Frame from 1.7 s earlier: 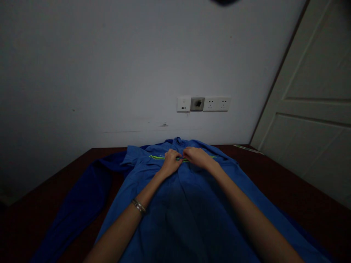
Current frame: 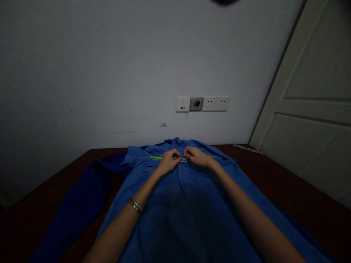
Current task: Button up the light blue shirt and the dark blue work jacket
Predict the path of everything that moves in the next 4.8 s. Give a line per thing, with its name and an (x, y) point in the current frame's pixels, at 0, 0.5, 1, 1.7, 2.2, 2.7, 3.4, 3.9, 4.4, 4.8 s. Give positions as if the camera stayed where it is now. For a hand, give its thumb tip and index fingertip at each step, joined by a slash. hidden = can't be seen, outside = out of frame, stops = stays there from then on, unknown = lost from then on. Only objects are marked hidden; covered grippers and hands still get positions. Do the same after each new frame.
left hand: (181, 158)/(181, 158) (182, 159)/(182, 158) (181, 160)/(183, 160) (168, 151)/(172, 151) (152, 182)/(156, 182) (153, 191)/(158, 188) (161, 227)/(163, 228) (155, 176)/(156, 177) (155, 165)/(158, 164) (156, 164)/(158, 163)
right hand: (185, 155)/(185, 157) (185, 155)/(184, 156) (186, 156)/(185, 158) (185, 153)/(182, 153) (162, 170)/(160, 169) (161, 171)/(158, 169) (161, 167)/(158, 169) (162, 164)/(159, 164) (162, 159)/(160, 158) (161, 159)/(159, 158)

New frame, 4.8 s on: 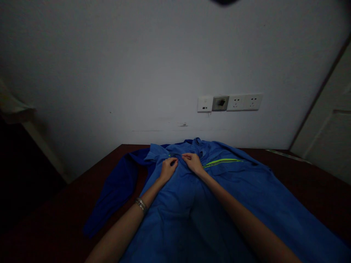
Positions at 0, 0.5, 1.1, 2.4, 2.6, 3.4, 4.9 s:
right hand: (182, 157)/(180, 156) (182, 158)/(179, 157) (182, 162)/(178, 159) (181, 162)/(178, 162) (181, 162)/(179, 162) (181, 162)/(181, 164) (178, 163)/(181, 165)

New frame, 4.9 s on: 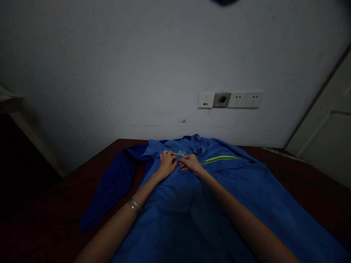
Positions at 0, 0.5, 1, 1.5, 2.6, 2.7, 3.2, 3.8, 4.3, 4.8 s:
light blue shirt with neon stripe: (201, 193) (201, 193) (201, 193) (201, 192) (203, 198) (203, 200) (203, 197) (204, 188) stops
left hand: (177, 161)/(179, 161) (176, 160)/(178, 160) (175, 158)/(177, 159) (174, 158)/(176, 159) (174, 157)/(174, 158) (178, 159)/(178, 158) (230, 175)/(229, 165) (220, 160)/(221, 165) (221, 154)/(219, 159) (219, 157)/(220, 159)
right hand: (177, 159)/(180, 161) (178, 160)/(180, 161) (179, 159)/(180, 161) (178, 162)/(178, 162) (226, 143)/(224, 137) (234, 146)/(233, 140) (236, 153)/(233, 148) (234, 164)/(230, 163) (230, 167)/(226, 163) (231, 171)/(228, 170)

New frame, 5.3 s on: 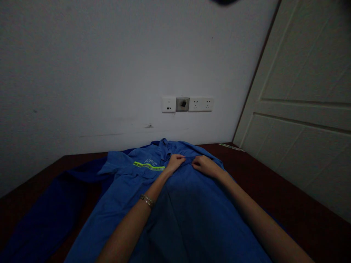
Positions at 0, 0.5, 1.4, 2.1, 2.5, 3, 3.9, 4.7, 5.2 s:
left hand: (185, 160)/(187, 159) (189, 158)/(190, 158) (187, 160)/(188, 154) (192, 166)/(194, 159) (192, 166)/(195, 161) (194, 169)/(195, 166) (189, 161)/(190, 160) (189, 162)/(190, 157) (191, 164)/(191, 160)

